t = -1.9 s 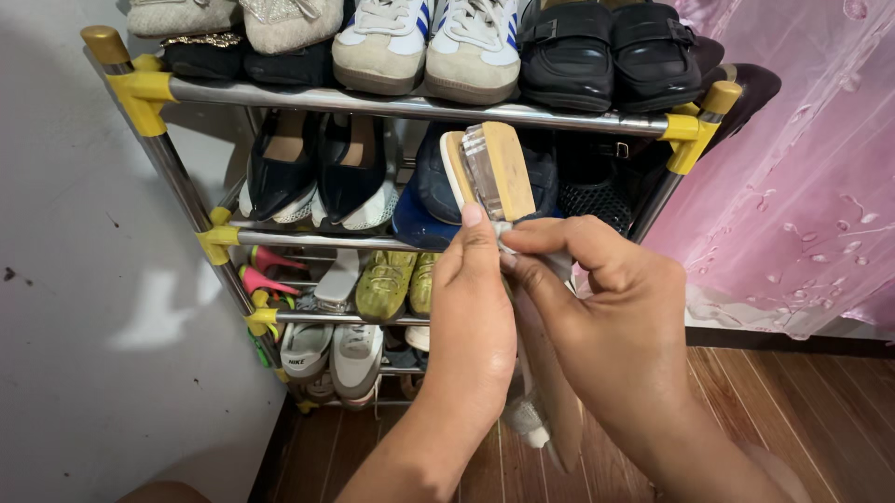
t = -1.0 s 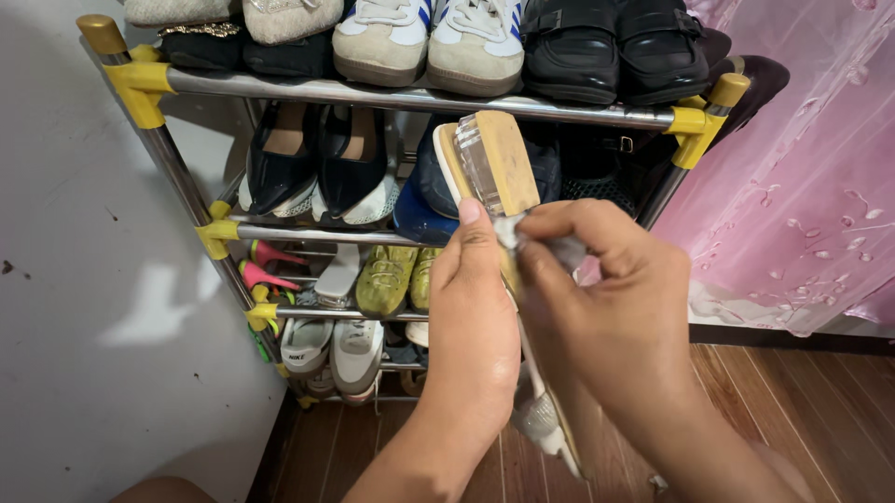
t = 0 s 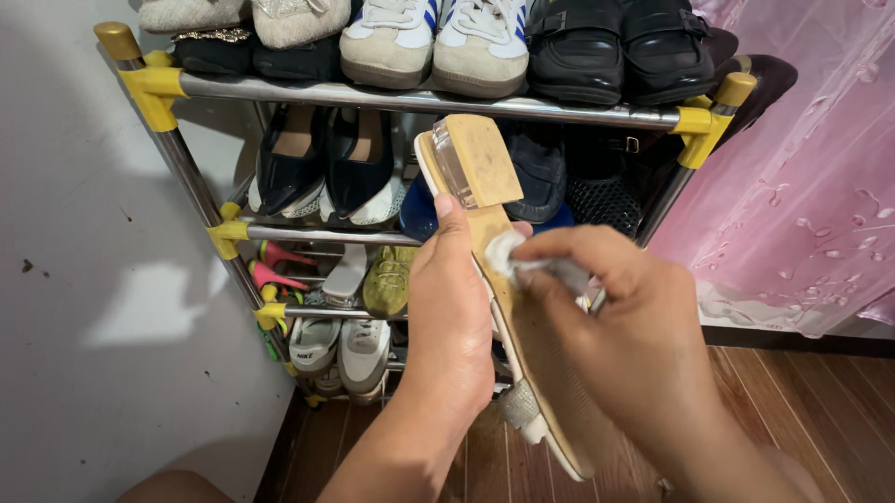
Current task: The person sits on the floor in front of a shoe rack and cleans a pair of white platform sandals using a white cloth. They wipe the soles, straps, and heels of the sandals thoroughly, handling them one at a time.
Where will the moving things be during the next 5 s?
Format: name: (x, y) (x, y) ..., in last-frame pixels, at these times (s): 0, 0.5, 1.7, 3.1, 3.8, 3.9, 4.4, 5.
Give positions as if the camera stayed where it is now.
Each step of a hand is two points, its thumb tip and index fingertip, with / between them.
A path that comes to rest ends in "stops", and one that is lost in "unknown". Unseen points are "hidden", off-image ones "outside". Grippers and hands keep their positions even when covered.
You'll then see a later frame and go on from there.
white strappy sandal with clear heel: (509, 293) (506, 303) (508, 302) (528, 296) (556, 291) (549, 270) (561, 278) (591, 322)
crumpled white cloth: (523, 260) (532, 254) (615, 209) (619, 200) (701, 157) (708, 146) (690, 157) (693, 233)
left hand: (437, 198)/(512, 217) (428, 202)/(495, 216) (471, 207)/(524, 224) (579, 212)/(561, 196) (625, 244)/(599, 208) (622, 259)/(582, 220) (627, 320)/(601, 210) (647, 396)/(650, 222)
right hand: (533, 275)/(524, 252) (540, 270)/(535, 250) (639, 207)/(635, 194) (602, 218)/(610, 189) (686, 163)/(697, 128) (687, 166)/(695, 134) (705, 158)/(679, 148) (674, 266)/(645, 253)

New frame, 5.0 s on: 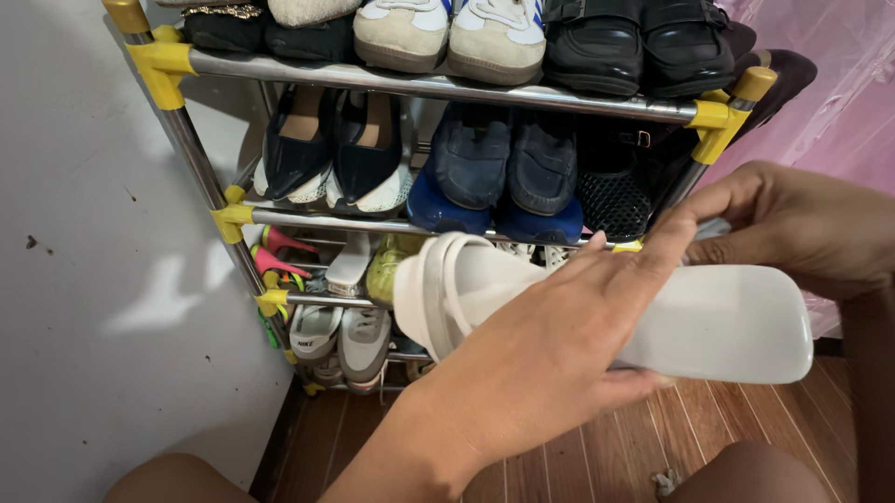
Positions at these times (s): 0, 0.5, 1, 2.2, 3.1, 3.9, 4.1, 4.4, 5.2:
white strappy sandal with clear heel: (608, 314) (587, 280) (528, 301) (564, 301) (550, 285) (550, 286) (556, 286) (554, 290) (523, 278)
crumpled white cloth: (708, 231) (681, 244) (590, 285) (602, 277) (600, 245) (593, 255) (589, 278) (588, 275) (588, 261)
left hand: (662, 390)/(674, 214) (628, 316)/(584, 213) (540, 239)/(469, 215) (615, 358)/(569, 325) (521, 251)/(517, 283) (521, 220)/(531, 251) (539, 221)/(522, 246) (539, 223)/(518, 242) (560, 206)/(519, 172)
right hand: (688, 263)/(658, 249) (664, 256)/(637, 238) (557, 288)/(555, 276) (583, 277)/(577, 272) (619, 248)/(596, 214) (582, 264)/(580, 234) (563, 284)/(547, 248) (580, 284)/(566, 256) (558, 262)/(555, 247)

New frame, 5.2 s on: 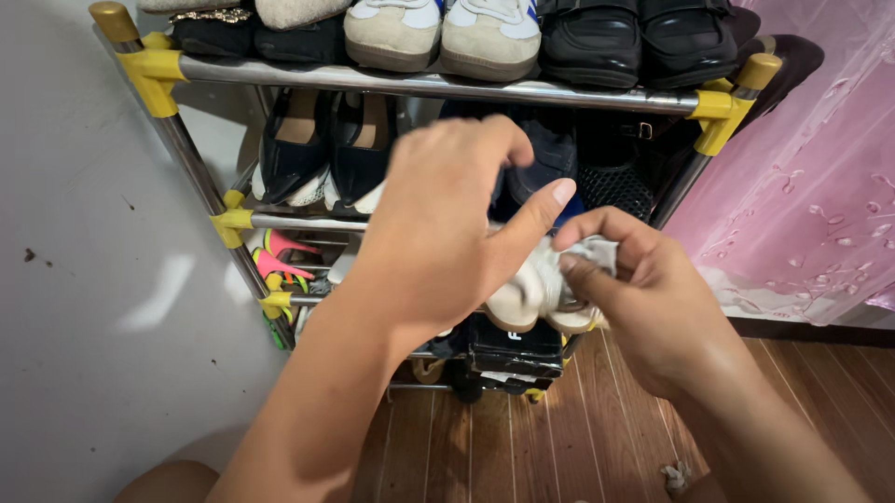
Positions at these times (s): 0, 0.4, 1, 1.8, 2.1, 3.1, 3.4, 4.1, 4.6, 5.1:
white strappy sandal with clear heel: (523, 277) (545, 233) (560, 244) (541, 253) (522, 268) (524, 304) (542, 289) (532, 315) (529, 308) (512, 305)
crumpled white cloth: (590, 257) (598, 245) (585, 221) (565, 152) (602, 176) (619, 214) (592, 216) (601, 196) (536, 259) (512, 251)
left hand: (558, 203)/(515, 169) (572, 244)/(480, 192) (584, 278)/(544, 166) (520, 260)/(493, 181) (505, 262)/(482, 198) (517, 287)/(507, 221) (504, 303)/(515, 235) (522, 290)/(509, 222) (503, 271)/(492, 218) (495, 264)/(495, 209)
right hand: (560, 259)/(556, 244) (590, 228)/(592, 218) (592, 217)/(599, 192) (589, 175)/(575, 140) (615, 189)/(600, 158) (615, 219)/(592, 198) (594, 224)/(573, 209) (608, 200)/(591, 185) (542, 279)/(540, 243) (531, 308)/(503, 254)

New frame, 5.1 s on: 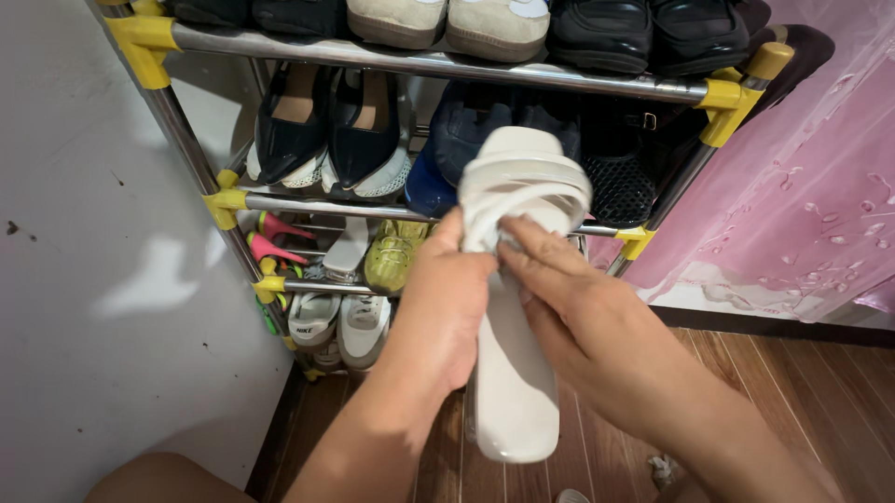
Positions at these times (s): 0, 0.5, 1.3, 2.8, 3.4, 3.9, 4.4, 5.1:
white strappy sandal with clear heel: (512, 296) (528, 303) (536, 309) (544, 311) (526, 304) (546, 329) (554, 334) (532, 320)
left hand: (496, 253)/(496, 196) (513, 274)/(516, 209) (521, 273)/(523, 212) (531, 265)/(536, 212) (503, 261)/(490, 213) (529, 276)/(505, 236) (538, 294)/(549, 246) (519, 284)/(530, 222)
right hand: (534, 300)/(505, 244) (558, 277)/(533, 237) (553, 232)/(536, 239) (571, 246)/(566, 215) (564, 300)/(523, 261) (578, 246)/(557, 272) (597, 269)/(563, 238) (588, 273)/(555, 219)

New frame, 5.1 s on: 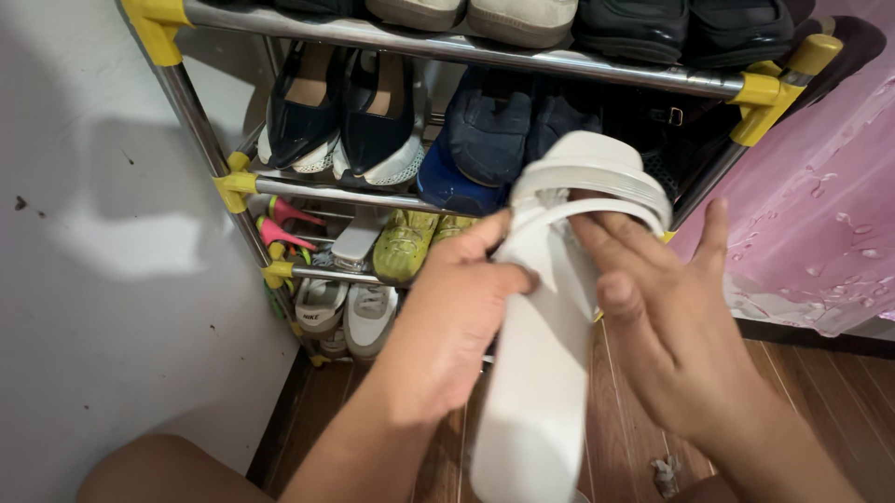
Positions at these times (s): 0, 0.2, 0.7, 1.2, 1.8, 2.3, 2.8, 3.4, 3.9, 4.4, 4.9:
white strappy sandal with clear heel: (548, 316) (548, 315) (517, 265) (538, 275) (521, 296) (529, 318) (507, 329) (531, 334) (581, 277) (573, 266) (564, 270)
crumpled white cloth: hidden hidden (504, 305) (521, 259) (537, 291) (668, 335) (658, 369) (632, 391) (613, 373) (575, 318) (564, 313)
left hand: (536, 278)/(549, 214) (536, 269)/(543, 211) (485, 233)/(476, 189) (505, 234)/(501, 187) (495, 256)/(500, 210) (492, 295)/(527, 250) (493, 280)/(503, 241) (505, 354)/(488, 343) (509, 365)/(486, 354) (510, 357)/(497, 341) (503, 356)/(480, 341)
right hand: (615, 270)/(578, 211) (588, 269)/(576, 217) (546, 380)/(522, 352) (573, 319)/(539, 281) (591, 335)/(565, 298) (643, 276)/(631, 284) (627, 313)/(602, 328) (613, 347)/(607, 360) (617, 331)/(606, 342) (583, 284)/(569, 294) (560, 304)/(558, 297)

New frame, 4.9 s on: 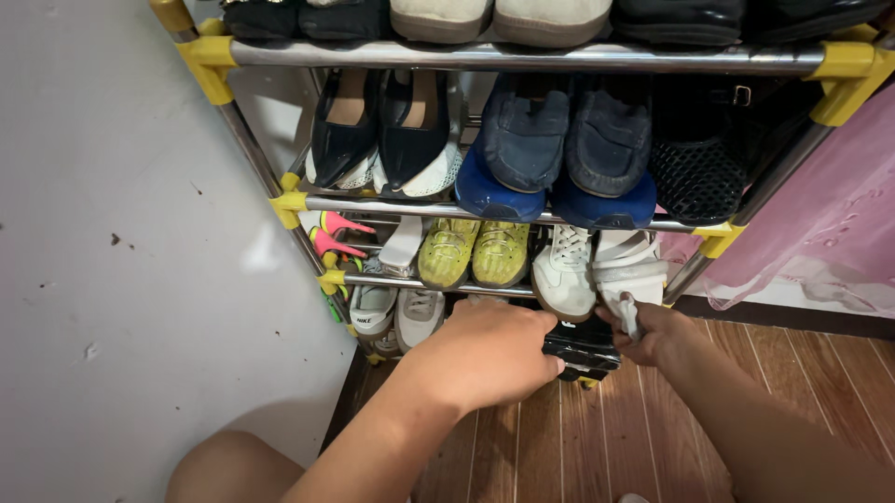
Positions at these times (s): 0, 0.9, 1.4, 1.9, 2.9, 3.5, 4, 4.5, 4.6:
white strappy sandal with clear heel: (401, 246) (401, 246) (415, 244) (400, 236) (402, 237) (443, 272) (503, 293) (634, 199) (660, 189)
crumpled white cloth: (628, 314) (570, 313) (550, 301) (541, 317) (549, 326) (567, 347) (626, 325) (752, 232) (765, 223)
left hand: (558, 369)/(533, 353) (506, 312)/(489, 302) (423, 254)/(400, 259) (411, 254)/(403, 261) (414, 237)/(401, 244) (421, 296)/(415, 315) (431, 327)/(452, 324) (534, 315)/(525, 234) (545, 311)/(527, 224)
right hand: (624, 304)/(621, 297) (571, 307)/(562, 294) (555, 297)/(562, 292) (549, 321)/(548, 303) (561, 324)/(551, 315) (575, 322)/(562, 330) (634, 293)/(602, 291) (810, 142)/(709, 166) (839, 126)/(732, 156)

